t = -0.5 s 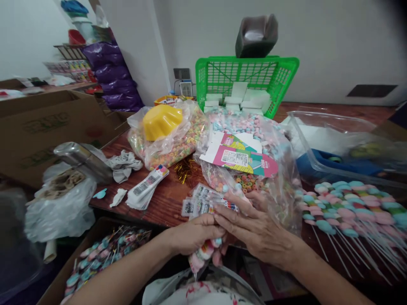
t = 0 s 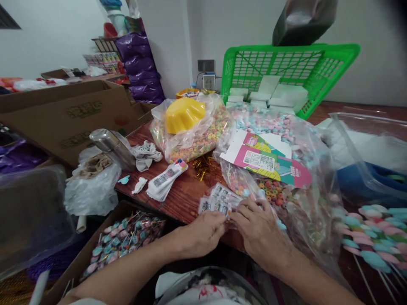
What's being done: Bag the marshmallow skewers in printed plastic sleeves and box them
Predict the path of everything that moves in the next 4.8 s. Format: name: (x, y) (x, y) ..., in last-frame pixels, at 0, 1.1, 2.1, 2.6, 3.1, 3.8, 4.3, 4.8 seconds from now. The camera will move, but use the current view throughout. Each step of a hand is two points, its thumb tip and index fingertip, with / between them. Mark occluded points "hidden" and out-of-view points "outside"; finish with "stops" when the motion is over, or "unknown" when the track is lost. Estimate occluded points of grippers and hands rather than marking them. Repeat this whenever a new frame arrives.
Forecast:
marshmallow skewer in printed sleeve: (226, 221) (176, 211) (233, 211) (248, 230) (248, 228) (248, 264) (256, 275) (274, 206)
gold twist tie: hidden (207, 161) (237, 205) (255, 212) (253, 215) (275, 267) (276, 292) (271, 237)
left hand: (227, 229)/(224, 239) (184, 194)/(186, 201) (238, 212)/(241, 220) (259, 213)/(258, 223) (257, 222)/(257, 230) (269, 271)/(269, 272) (273, 292)/(268, 278) (283, 238)/(299, 229)
right hand: (237, 221)/(231, 223) (210, 161)/(207, 161) (240, 205)/(237, 207) (273, 229)/(262, 217) (265, 228)/(259, 228) (296, 286)/(278, 282) (285, 291)/(273, 287) (280, 232)/(281, 243)

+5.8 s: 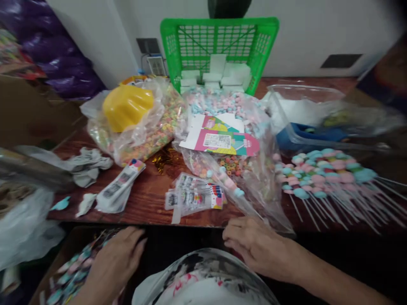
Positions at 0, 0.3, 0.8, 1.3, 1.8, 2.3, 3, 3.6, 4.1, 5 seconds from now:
pink and blue marshmallow skewer: (347, 176) (347, 176) (347, 176) (352, 174) outside outside (328, 197) (262, 206) (261, 210) (252, 208)
small pink marshmallow: hidden hidden hidden hidden (292, 162) (287, 168) (276, 182) (236, 193) hidden hidden

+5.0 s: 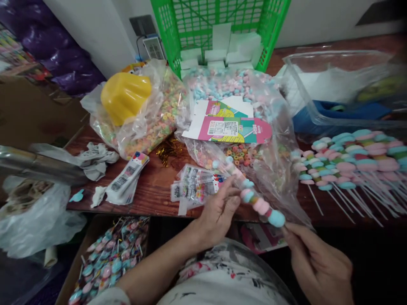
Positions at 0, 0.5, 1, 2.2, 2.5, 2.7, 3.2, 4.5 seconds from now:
pink and blue marshmallow skewer: (261, 207) (259, 205) (253, 201) (230, 211) (232, 214) (237, 217) (239, 210) (237, 222)
printed plastic sleeve: (202, 191) (207, 188) (207, 197) (204, 204) (209, 208) (215, 213) (220, 208) (231, 222)
left hand: (235, 199)/(237, 180) (208, 202)/(215, 195) (204, 196)/(205, 200) (201, 203)/(213, 195) (215, 211)/(220, 211) (231, 221)/(229, 216) (234, 222)/(228, 210) (255, 253)/(269, 205)
right hand: (291, 235)/(286, 227) (284, 230)/(280, 225) (278, 221)/(275, 216) (265, 221)/(253, 217) (272, 224)/(256, 217) (277, 228)/(262, 219) (286, 213)/(271, 217) (256, 225)/(247, 226)

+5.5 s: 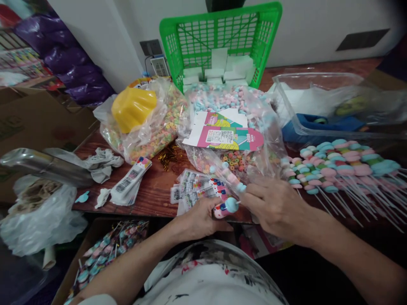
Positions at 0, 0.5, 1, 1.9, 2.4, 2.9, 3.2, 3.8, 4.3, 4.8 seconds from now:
pink and blue marshmallow skewer: (221, 209) (218, 203) (221, 214) (214, 211) (213, 223) (212, 213) (213, 204) (212, 218) (212, 210) (214, 217)
printed plastic sleeve: (218, 211) (216, 204) (218, 215) (213, 212) (211, 223) (212, 213) (213, 204) (212, 218) (212, 210) (214, 217)
left hand: (234, 232)/(233, 218) (216, 206)/(216, 204) (236, 246)/(228, 228) (228, 235)/(227, 218) (223, 260)/(210, 234) (225, 229)/(222, 213) (216, 213)/(216, 197) (222, 229)/(220, 208) (213, 213)/(216, 208) (209, 220)/(212, 220)
right hand: (251, 201)/(246, 209) (251, 204)/(245, 209) (242, 200)/(248, 207) (239, 204)/(236, 208) (240, 207)/(237, 213) (235, 207)/(231, 211) (234, 201)/(230, 202) (231, 202)/(226, 209) (232, 199)/(230, 207) (233, 204)/(228, 209)

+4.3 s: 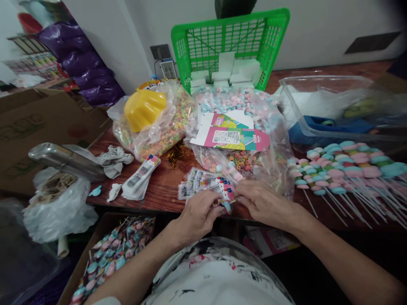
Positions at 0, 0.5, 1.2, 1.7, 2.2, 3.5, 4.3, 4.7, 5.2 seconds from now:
pink and blue marshmallow skewer: (220, 206) (222, 213) (220, 219) (222, 206) (203, 192) hidden (167, 193) (143, 202) (151, 185)
printed plastic sleeve: (220, 206) (222, 213) (220, 219) (222, 206) (203, 192) hidden (168, 192) (143, 203) (150, 187)
left hand: (221, 208)/(224, 204) (218, 215)/(220, 216) (217, 199)/(219, 205) (233, 199)/(230, 214) (208, 182)/(218, 176) (204, 218)/(201, 221) (167, 189)/(171, 197) (146, 185)/(150, 189) (154, 167)/(162, 168)
right hand: (240, 196)/(238, 203) (241, 200)/(235, 205) (234, 208)/(232, 213) (236, 190)/(231, 197) (212, 179)/(217, 184) (203, 205)/(209, 211) (180, 176)/(183, 182) (173, 170)/(174, 173) (180, 142)/(181, 145)

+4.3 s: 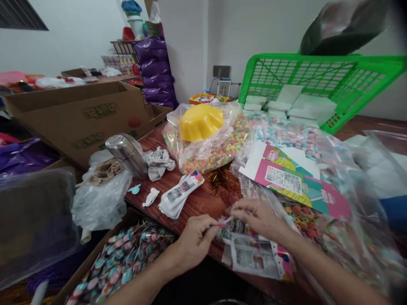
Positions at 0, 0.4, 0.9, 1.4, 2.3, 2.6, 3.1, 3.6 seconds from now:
pink and blue marshmallow skewer: (215, 229) (189, 230) (206, 217) (267, 227) (282, 256) (280, 256) (290, 268) outside
printed plastic sleeve: (216, 228) (188, 233) (205, 219) (267, 227) (282, 256) (280, 256) (290, 268) outside
gold twist tie: hidden hidden (239, 170) (275, 220) (285, 231) (284, 233) (299, 255) outside
left hand: (219, 227)/(221, 237) (196, 210)/(197, 215) (215, 196)/(218, 197) (276, 224)/(282, 228) (296, 245)/(302, 247) (296, 244)/(291, 249) (316, 272)/(301, 274) outside
right hand: (232, 211)/(232, 219) (217, 195)/(216, 199) (244, 173)/(243, 176) (278, 222)/(277, 230) (304, 245)/(289, 236) (300, 249)/(293, 229) (303, 270)/(301, 272) outside

